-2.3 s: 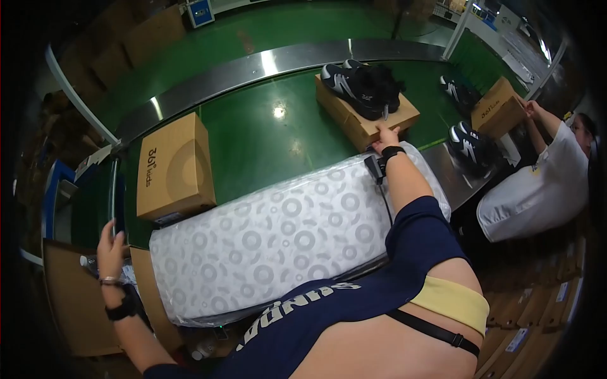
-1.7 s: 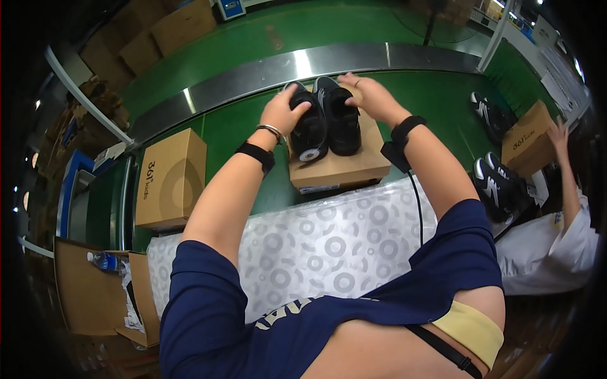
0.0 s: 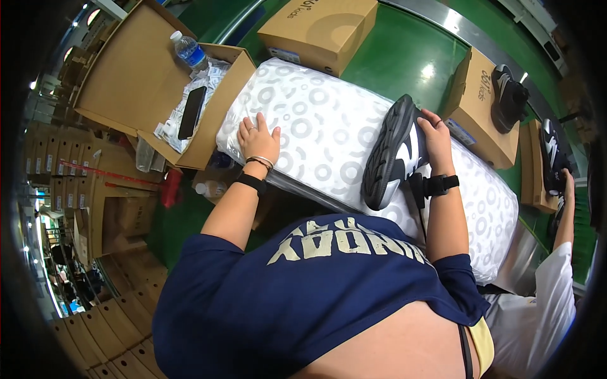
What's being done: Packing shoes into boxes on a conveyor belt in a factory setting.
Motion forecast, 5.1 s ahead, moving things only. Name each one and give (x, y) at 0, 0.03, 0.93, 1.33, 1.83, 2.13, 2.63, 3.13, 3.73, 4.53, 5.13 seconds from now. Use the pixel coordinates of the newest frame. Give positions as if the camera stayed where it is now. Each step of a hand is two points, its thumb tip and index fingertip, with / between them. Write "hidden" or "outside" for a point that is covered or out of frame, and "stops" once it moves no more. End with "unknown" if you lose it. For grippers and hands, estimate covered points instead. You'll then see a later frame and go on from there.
black and white sneaker: (395, 152) (394, 152) (393, 148) (380, 170) hidden hidden hidden hidden hidden hidden hidden
black and white sneaker: (508, 99) (508, 99) (508, 99) (508, 99) (508, 99) (508, 99) (508, 99) (508, 99) (508, 99) (508, 99) (488, 80)
patterned white tissue sheet: (346, 137) (346, 137) (354, 144) (375, 102) (414, 169) (399, 163) (397, 166) (398, 166) (410, 165) (415, 176) (415, 174)
left hand: (277, 129)/(257, 114) (277, 129)/(258, 114) (268, 119)/(261, 108) (393, 123)/(399, 115) (426, 165)/(432, 140) (419, 125)/(425, 113) (391, 104)/(398, 91) (405, 134)/(390, 86) (408, 164)/(401, 120) (408, 167)/(431, 134) (408, 178)/(428, 152)
right hand: (420, 118)/(420, 110) (419, 118)/(420, 110) (431, 130)/(435, 125) (415, 91)/(420, 82) (477, 148)/(480, 137) (435, 175)/(443, 147) (432, 171)/(440, 148) (422, 105)/(425, 106) (435, 94)/(439, 94) (431, 216)/(449, 182) (497, 83)/(496, 79)

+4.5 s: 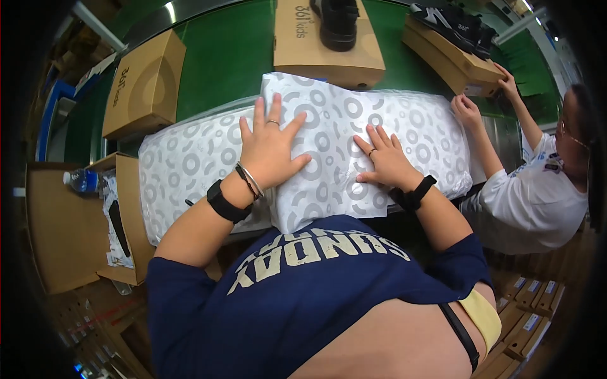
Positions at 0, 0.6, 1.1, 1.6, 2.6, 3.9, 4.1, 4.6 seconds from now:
brown 361 kids shoebox: (325, 43) (325, 43) (325, 43) (325, 43) (296, 38) (309, 40) stops
black and white sneaker: (338, 21) (335, 17) (349, 152) (349, 152) hidden hidden hidden hidden
patterned white tissue sheet: (324, 152) (322, 150) (298, 159) (303, 153) (312, 138) (321, 144) (299, 151) (301, 152)
left hand: (301, 159)/(302, 115) (311, 166)/(314, 130) (303, 158)/(304, 124) (303, 155)/(305, 121) (239, 53)/(252, 64) (273, 119)/(288, 95) (233, 145)/(249, 130) (234, 153)/(239, 139)
right hand: (361, 178)/(357, 137) (343, 15)/(343, 10) (384, 174)/(385, 162) (440, 161)/(439, 157) (339, 72)/(344, 50) (377, 68)/(391, 58) (361, 106)/(365, 78) (355, 81)/(353, 82)

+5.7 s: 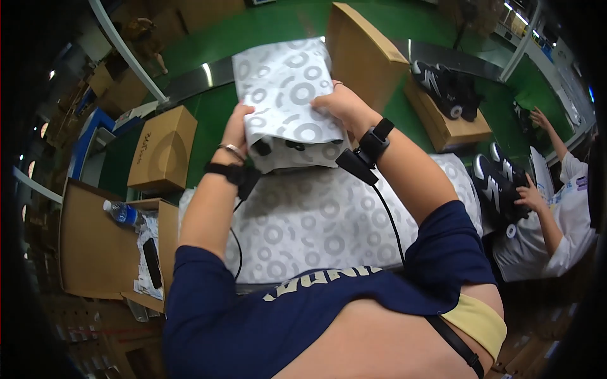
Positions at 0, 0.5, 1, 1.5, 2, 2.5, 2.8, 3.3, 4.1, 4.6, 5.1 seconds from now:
brown 361 kids shoebox: (346, 85) (314, 114) (321, 120) (318, 120) (299, 121) (283, 106) (259, 108) stops
patterned white tissue sheet: (287, 102) (311, 111) (311, 111) (311, 111) hidden hidden hidden hidden hidden hidden hidden
brown 361 kids shoebox: (446, 118) (446, 118) (446, 118) (446, 118) (446, 118) (405, 111) (378, 116) stops
black and white sneaker: (438, 91) (438, 91) (438, 91) (438, 91) (438, 91) (438, 91) (378, 77) (336, 184) (308, 227) hidden hidden
black and white sneaker: (463, 93) (463, 93) (463, 93) (463, 93) (463, 93) (463, 93) (463, 93) (463, 93) (463, 93) (463, 93) (388, 87)
patterned white tissue sheet: (318, 223) (318, 223) (318, 223) (318, 223) (318, 223) (318, 223) (318, 223) (318, 223) (297, 223) (353, 199) (348, 204)
left hand: (254, 108)/(262, 96) (234, 130)/(233, 120) (163, 229)/(160, 231) (220, 131)/(214, 120) (260, 142)/(234, 133) (270, 143)/(260, 123) (319, 148)/(315, 132) (311, 192)/(323, 180) (218, 249)/(204, 240) (353, 198)/(353, 172) (383, 224)/(399, 200)
right hand: (311, 100)/(316, 87) (330, 143)/(325, 141) (334, 164)/(332, 149) (387, 166)/(389, 147) (379, 132)/(403, 113) (391, 126)/(420, 125) (377, 86)/(379, 77) (354, 141)/(367, 97) (332, 179)/(335, 169) (403, 182)/(392, 167) (385, 89)/(391, 78)

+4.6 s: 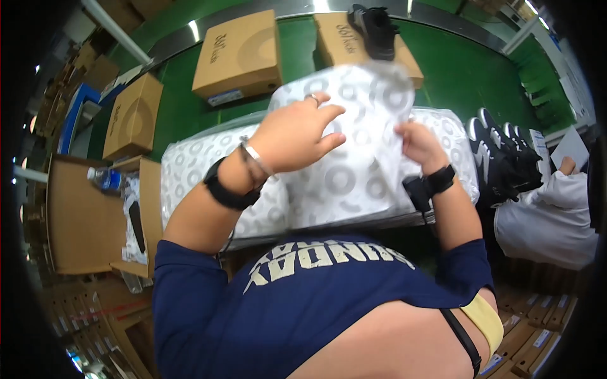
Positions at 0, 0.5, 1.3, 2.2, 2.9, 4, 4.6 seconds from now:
brown 361 kids shoebox: (362, 52) (362, 52) (362, 52) (362, 52) (362, 52) (336, 53) (323, 56)
black and white sneaker: (374, 31) (376, 35) (375, 162) (368, 168) hidden hidden hidden
patterned white tissue sheet: (341, 147) (336, 155) (316, 158) (317, 153) (342, 158) (324, 163) (279, 53)
left hand: (339, 138)/(339, 110) (373, 176)/(390, 151) (423, 315)/(435, 291) outside (328, 123)/(299, 101) (290, 108)/(262, 84) (297, 106)/(281, 89)
right hand: (394, 129)/(383, 114) (376, 38)/(382, 28) (359, 209)/(355, 208) (451, 177)/(449, 178) (345, 219)/(340, 207) (369, 89)/(368, 65) (408, 81)/(392, 84)

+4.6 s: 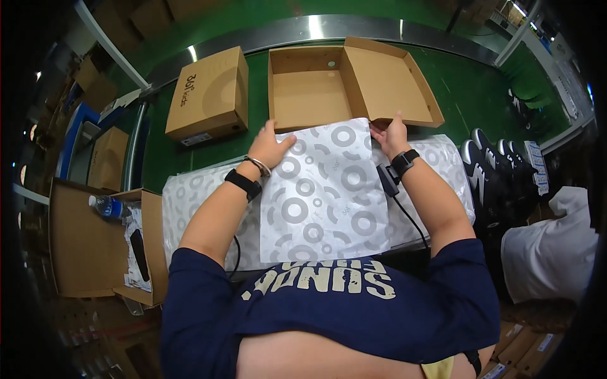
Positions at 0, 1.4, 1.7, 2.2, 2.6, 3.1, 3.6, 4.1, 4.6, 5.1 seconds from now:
brown 361 kids shoebox: (318, 87) (281, 95) (281, 95) (281, 95) (281, 95) (301, 77) (303, 84) (271, 88) stops
left hand: (292, 140)/(277, 122) (106, 188)/(110, 194) (143, 234)/(140, 236) (124, 228)/(124, 229) (152, 119)/(158, 114) (298, 113)/(291, 119) (259, 93)/(250, 99) (337, 131)/(301, 110) (435, 252)/(429, 260) (454, 250)/(448, 264)
right hand: (402, 109)/(386, 113) (362, 200)/(358, 179) (370, 200)/(369, 180) (380, 199)/(380, 185) (377, 162)/(381, 158) (350, 69)/(348, 73) (354, 101)/(353, 86) (335, 73)/(343, 62) outside (330, 21)/(340, 6)

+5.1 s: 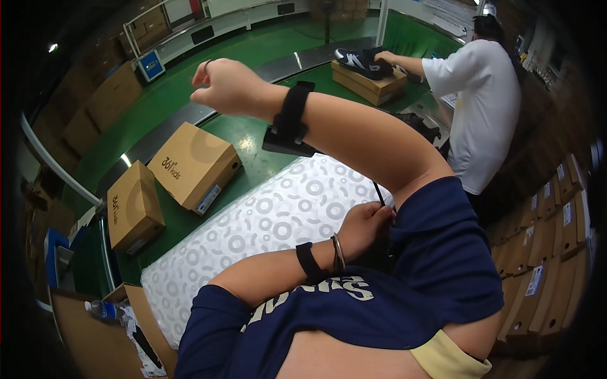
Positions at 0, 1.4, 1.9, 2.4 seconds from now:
left hand: (388, 206)/(392, 220) (299, 193)/(295, 192) (143, 240)/(139, 236) (155, 337)/(144, 339)

